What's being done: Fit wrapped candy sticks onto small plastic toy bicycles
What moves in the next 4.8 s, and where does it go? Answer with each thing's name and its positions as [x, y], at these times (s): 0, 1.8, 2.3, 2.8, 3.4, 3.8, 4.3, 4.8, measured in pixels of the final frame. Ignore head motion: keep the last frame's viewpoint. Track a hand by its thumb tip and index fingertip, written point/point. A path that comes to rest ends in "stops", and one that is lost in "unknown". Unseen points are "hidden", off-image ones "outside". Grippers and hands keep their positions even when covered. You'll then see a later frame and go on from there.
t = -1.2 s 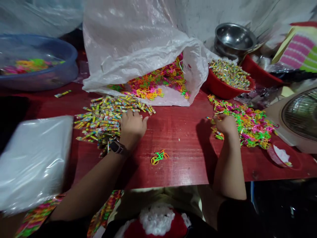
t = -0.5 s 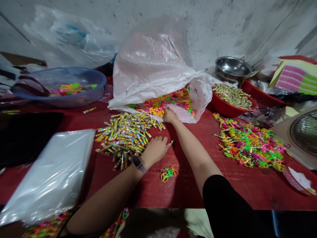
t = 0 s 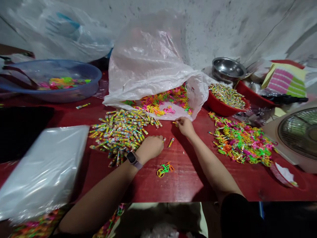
orange toy bicycle with lime and yellow wheels: [177, 123] [187, 140] [181, 145] [179, 143] hidden hidden hidden hidden
pink toy bicycle with green and yellow wheels: hidden hidden hidden hidden hidden hidden [196, 136] [188, 142]
right hand: [177, 123]/[175, 122] [187, 137]/[184, 137] [181, 144]/[180, 142] [182, 140]/[181, 140] [183, 109]/[185, 103] [178, 109]/[180, 107] [188, 141]/[193, 128] [189, 140]/[190, 138]

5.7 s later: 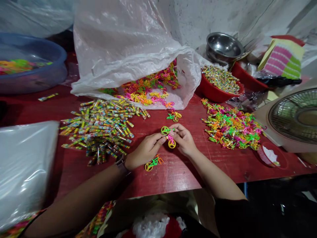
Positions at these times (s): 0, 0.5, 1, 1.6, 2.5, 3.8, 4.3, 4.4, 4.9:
green toy bicycle with one yellow wheel: [173, 116] [173, 116] [173, 116] [169, 116] [159, 139] stops
bunch of wrapped candy sticks: hidden hidden hidden hidden [139, 130] [149, 125] [150, 113] [151, 111] [155, 114]
left hand: [166, 138]/[169, 141] [163, 138]/[165, 141] [165, 137]/[166, 138] [135, 135]/[133, 133] [137, 130]/[137, 128] [146, 124]/[148, 122] unknown
right hand: [171, 132]/[170, 129] [167, 134]/[170, 132] [169, 131]/[172, 125] [170, 122]/[166, 119] [172, 123]/[175, 123] [177, 125]/[176, 121] stops

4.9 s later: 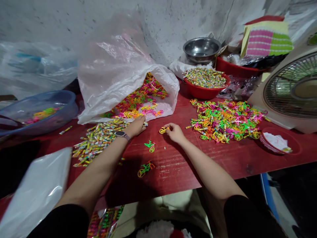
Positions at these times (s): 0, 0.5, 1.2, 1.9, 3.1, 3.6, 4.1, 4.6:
yellow toy bicycle with yellow and magenta wheels: [165, 130] [162, 128] [152, 138] [150, 139] [151, 136] hidden hidden hidden
orange toy bicycle with magenta wheels: hidden hidden hidden hidden hidden [153, 113] [140, 123] [142, 134]
bunch of wrapped candy sticks: [145, 125] [145, 133] [141, 143] [141, 143] [136, 139] [129, 135] [126, 135] [132, 139]
left hand: [145, 128]/[146, 124] [148, 136]/[146, 134] [151, 146]/[146, 147] [151, 145]/[149, 149] [148, 140]/[139, 141] [137, 132]/[134, 134] [134, 130]/[137, 132] [142, 138]/[143, 138]
right hand: [166, 130]/[164, 128] [162, 128]/[164, 128] [151, 134]/[153, 137] [151, 136]/[155, 139] [154, 130]/[157, 135] [166, 112]/[162, 109] [139, 121]/[143, 121] [141, 133]/[140, 130]

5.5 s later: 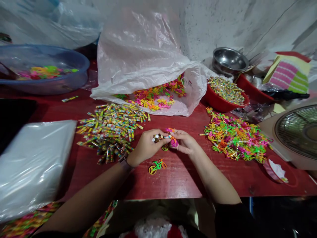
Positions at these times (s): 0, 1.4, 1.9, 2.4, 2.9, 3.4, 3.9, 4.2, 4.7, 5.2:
green toy bicycle with orange and pink wheels: hidden hidden hidden hidden [175, 138] [176, 133] [177, 136] [176, 137] [173, 134] [208, 129]
bunch of wrapped candy sticks: [158, 138] [147, 124] [149, 125] [156, 131] [163, 137] [160, 136] [161, 139] [161, 138] [160, 139] [154, 128]
left hand: [169, 139]/[168, 138] [154, 120]/[153, 124] [155, 122]/[153, 124] [163, 131]/[162, 133] [173, 140]/[169, 139] [172, 137]/[168, 137] [173, 141]/[170, 142] [174, 140]/[170, 145] [171, 139]/[168, 142] [163, 127]/[158, 129]
right hand: [171, 135]/[166, 131] [132, 99]/[139, 101] [161, 108]/[163, 107] [179, 127]/[181, 126] [171, 137]/[171, 126] [175, 134]/[174, 132] [178, 134]/[177, 136] [177, 135]/[176, 138] [171, 134]/[173, 138] [201, 127]/[201, 124]

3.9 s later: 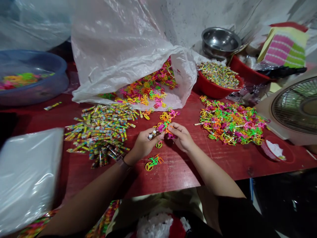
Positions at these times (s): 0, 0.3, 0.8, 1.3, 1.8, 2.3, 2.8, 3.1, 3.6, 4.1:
green toy bicycle with orange and pink wheels: [168, 130] [167, 131] [164, 128] [201, 118] hidden hidden hidden hidden hidden hidden
green toy bicycle with yellow wheels: hidden hidden hidden [163, 126] [172, 125] [168, 134] [166, 134] [165, 135] [218, 116] hidden
bunch of wrapped candy sticks: [153, 135] [151, 134] [152, 134] [144, 125] [154, 129] [154, 137] [152, 138] [152, 138] [140, 122] [150, 127]
left hand: [165, 135]/[162, 137] [165, 134]/[162, 140] [163, 133]/[162, 136] [153, 122]/[148, 125] [159, 129]/[158, 130] [165, 135]/[163, 139] [163, 136]/[161, 136] [162, 136]/[160, 137] [149, 126]/[148, 121] [156, 129]/[154, 126]
right hand: [168, 128]/[169, 130] [167, 128]/[167, 131] [162, 128]/[166, 132] [194, 117]/[194, 114] [170, 127]/[171, 127] [168, 135]/[167, 135] [167, 133]/[167, 134] [165, 135]/[166, 137] [210, 113]/[214, 113] [166, 132]/[168, 132]

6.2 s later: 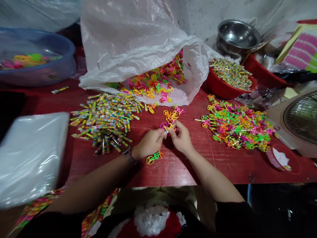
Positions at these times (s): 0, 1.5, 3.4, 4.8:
wrapped candy stick: hidden [164, 130] [161, 121] [167, 130]
left hand: [166, 133]/[165, 139] [169, 131]/[168, 131] [161, 123]/[162, 124] [167, 132]/[168, 134]
right hand: [167, 128]/[171, 132] [174, 125]/[173, 125] [155, 135]/[153, 130] [168, 124]/[172, 127]

